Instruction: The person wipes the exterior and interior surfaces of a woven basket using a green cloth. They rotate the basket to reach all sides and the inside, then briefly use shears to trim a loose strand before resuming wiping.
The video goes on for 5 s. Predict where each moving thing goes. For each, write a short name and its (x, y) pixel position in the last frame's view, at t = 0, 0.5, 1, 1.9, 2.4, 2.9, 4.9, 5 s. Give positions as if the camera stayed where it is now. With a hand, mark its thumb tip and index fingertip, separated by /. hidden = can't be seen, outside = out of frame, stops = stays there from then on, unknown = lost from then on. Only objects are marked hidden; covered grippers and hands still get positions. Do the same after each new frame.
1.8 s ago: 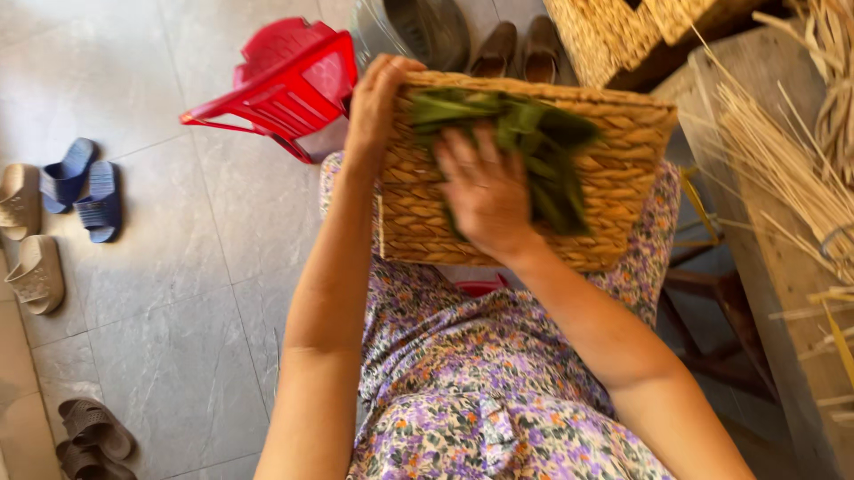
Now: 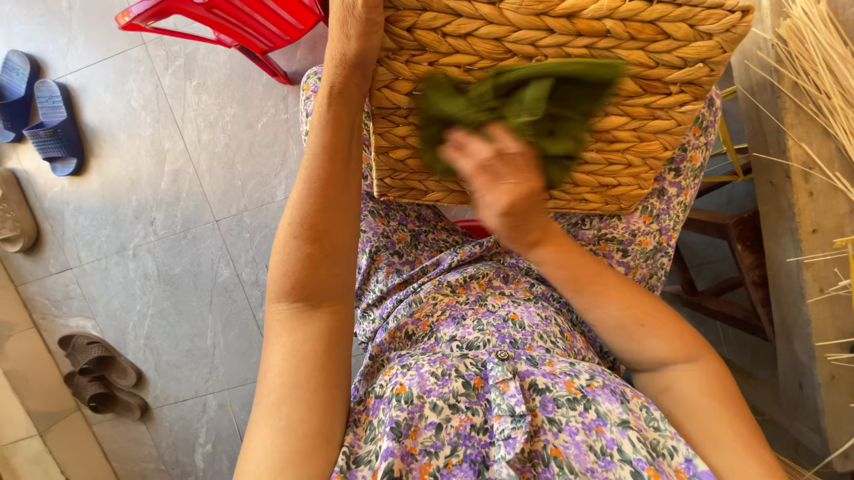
green cloth: (518, 117) (576, 152) (461, 147) (485, 52) (698, 53) (465, 60) (454, 149) (479, 142)
right hand: (469, 170)/(451, 147) (542, 209)/(528, 179) (428, 205)/(400, 179) (441, 94)/(417, 43) (658, 85)/(704, 30) (418, 134)/(387, 97) (420, 206)/(391, 192) (451, 197)/(428, 174)

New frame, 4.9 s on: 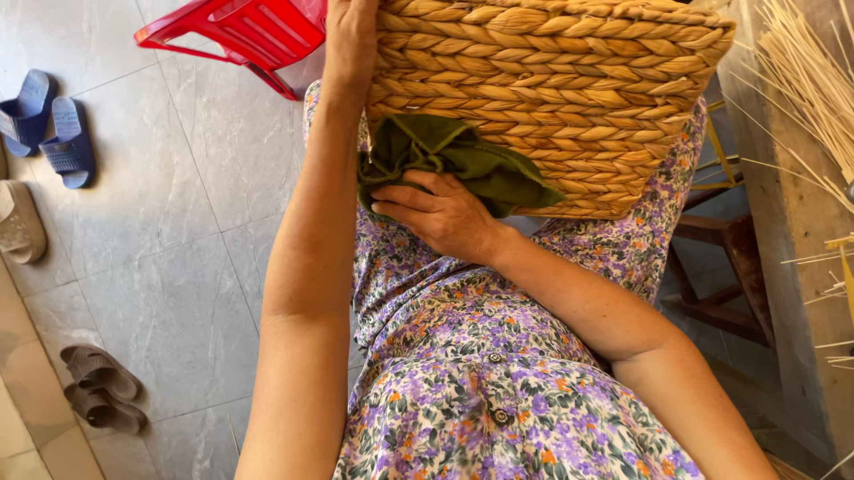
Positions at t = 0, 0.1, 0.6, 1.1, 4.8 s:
green cloth: (447, 163) (471, 156) (562, 119) (667, 69) (635, 96)
right hand: (415, 218)/(387, 205) (446, 209)/(423, 187) (487, 133)/(479, 115) (617, 65)/(631, 9) (609, 96)/(642, 73)

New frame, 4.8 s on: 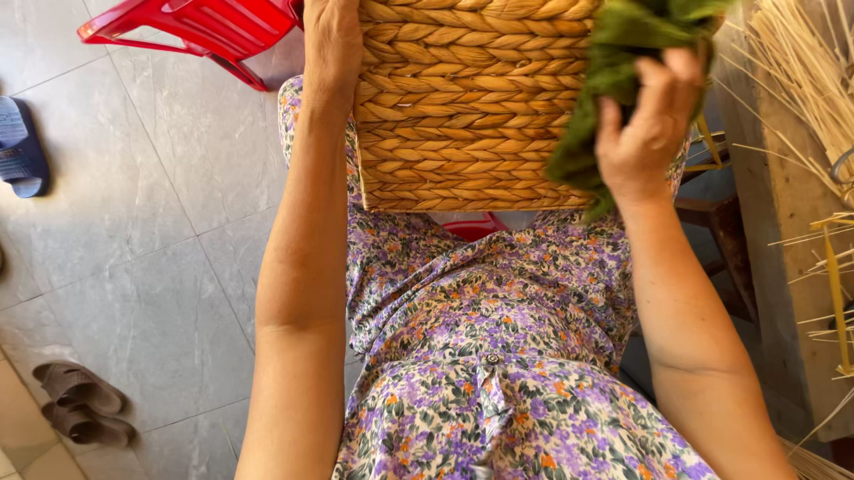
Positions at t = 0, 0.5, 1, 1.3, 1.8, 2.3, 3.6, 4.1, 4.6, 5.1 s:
rectangular woven basket: hidden (527, 92) (529, 87) (524, 94) (507, 92) (512, 97) (501, 92) (510, 95) stops
green cloth: (630, 83) (434, 136) (620, 127) (475, 163) (553, 122) (420, 100) (570, 63) (469, 110) (529, 134) (442, 173)
right hand: (603, 84)/(637, 59) (391, 185)/(373, 161) (578, 181)/(579, 161) (434, 207)/(417, 189) (551, 141)/(564, 120) (376, 138)/(371, 87) (544, 80)/(556, 37) (424, 147)/(421, 114) (508, 170)/(509, 143) (419, 220)/(396, 198)

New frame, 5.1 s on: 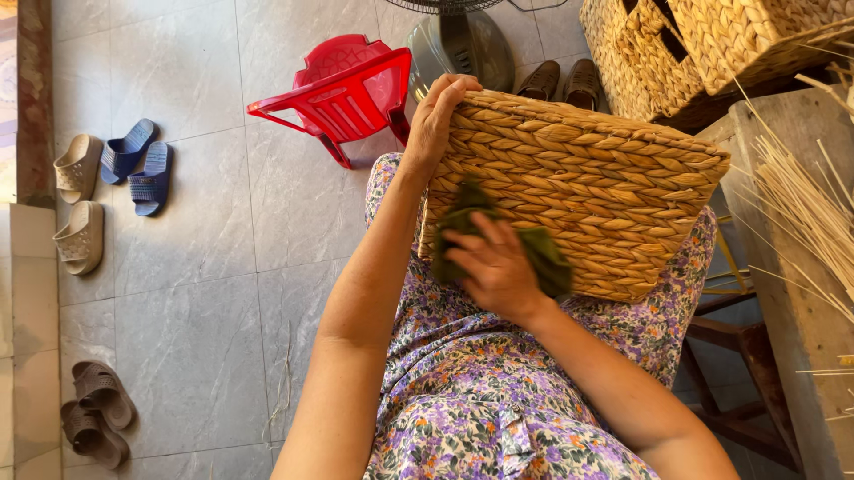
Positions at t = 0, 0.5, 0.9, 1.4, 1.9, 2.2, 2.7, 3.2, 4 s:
rectangular woven basket: (567, 193) (567, 191) (564, 192) (560, 191) (563, 190) (571, 186) (578, 193) (575, 236) (575, 167)
green cloth: (494, 243) (598, 242) (556, 204) (637, 184) (700, 226) (727, 260) (752, 291) (729, 324) (775, 257)
left hand: (456, 85)/(475, 89) (457, 85)/(474, 91) (456, 86)/(472, 91) (454, 89)/(471, 95) (444, 108)/(462, 106) (383, 106)/(392, 78) (400, 75)/(439, 94) (444, 181)/(426, 151) (418, 166)/(422, 130)
right hand: (466, 278)/(452, 254) (569, 264)/(576, 243) (513, 198)/(530, 178) (638, 178)/(651, 159) (738, 205)/(753, 175) (766, 256)/(775, 220) (816, 291)/(801, 245) (775, 292)/(758, 272) outside/(840, 216)

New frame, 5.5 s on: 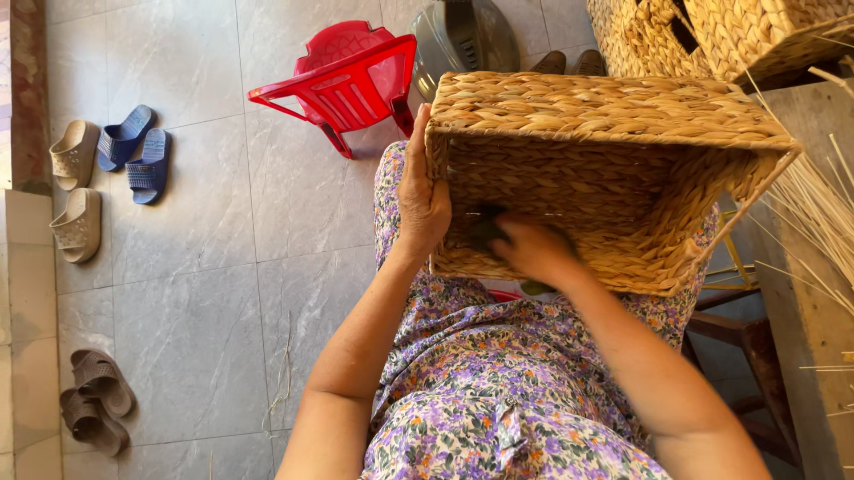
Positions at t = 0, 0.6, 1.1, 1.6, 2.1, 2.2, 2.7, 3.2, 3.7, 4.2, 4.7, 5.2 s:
green cloth: (514, 240) (521, 242) (595, 236) (502, 238) (591, 236) (590, 235) (588, 232) (588, 232) (587, 231) (587, 231) (587, 232) (582, 237)
right hand: (497, 245)/(501, 226) (463, 247)/(469, 232) (583, 234)/(595, 222) (470, 253)/(475, 228) (584, 242)/(595, 222) (583, 241)/(596, 220) (584, 239)/(595, 217) (583, 239)/(593, 219) (581, 239)/(592, 219) (580, 239)/(593, 219) (581, 240)/(593, 218) (562, 238)/(576, 220)

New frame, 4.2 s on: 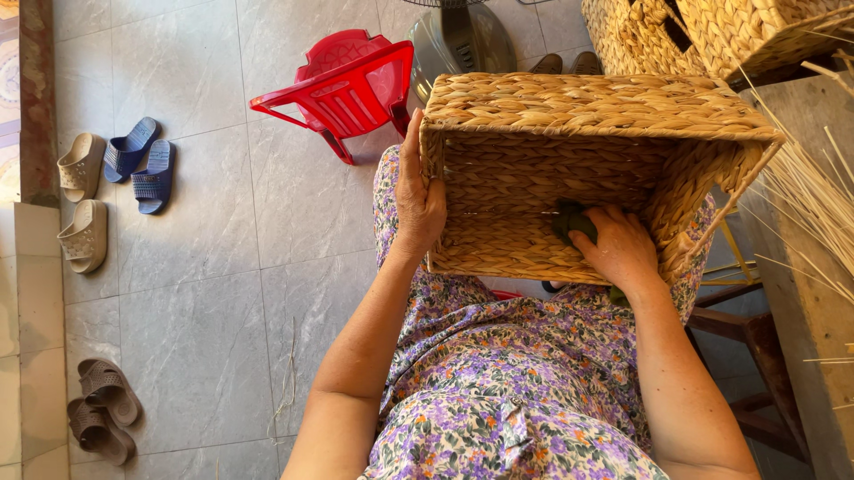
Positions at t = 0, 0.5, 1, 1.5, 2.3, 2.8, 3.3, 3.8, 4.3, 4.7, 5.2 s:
rectangular woven basket: (583, 177) (583, 177) (583, 178) (581, 174) (580, 179) (586, 182) (582, 177) (583, 181) (586, 181) (590, 182) (605, 164)
green cloth: (580, 228) (581, 229) (576, 234) (511, 234) (507, 236) (563, 246) (579, 231) (498, 239) (579, 230) (498, 235) (597, 218)
left hand: (429, 185)/(416, 115) (430, 186)/(416, 115) (429, 185)/(415, 115) (427, 183)/(411, 113) (424, 185)/(410, 116) (430, 183)/(415, 114) (427, 183)/(413, 116) (426, 185)/(410, 118) (431, 189)/(416, 118) (430, 199)/(414, 146) (433, 170)/(438, 101)
right hand: (574, 236)/(586, 216) (574, 237)/(586, 215) (556, 236)/(570, 217) (498, 249)/(502, 223) (492, 255)/(496, 227) (500, 251)/(509, 227) (572, 249)/(588, 223) (453, 260)/(457, 237) (563, 250)/(576, 230) (469, 260)/(469, 233) (590, 229)/(600, 216)

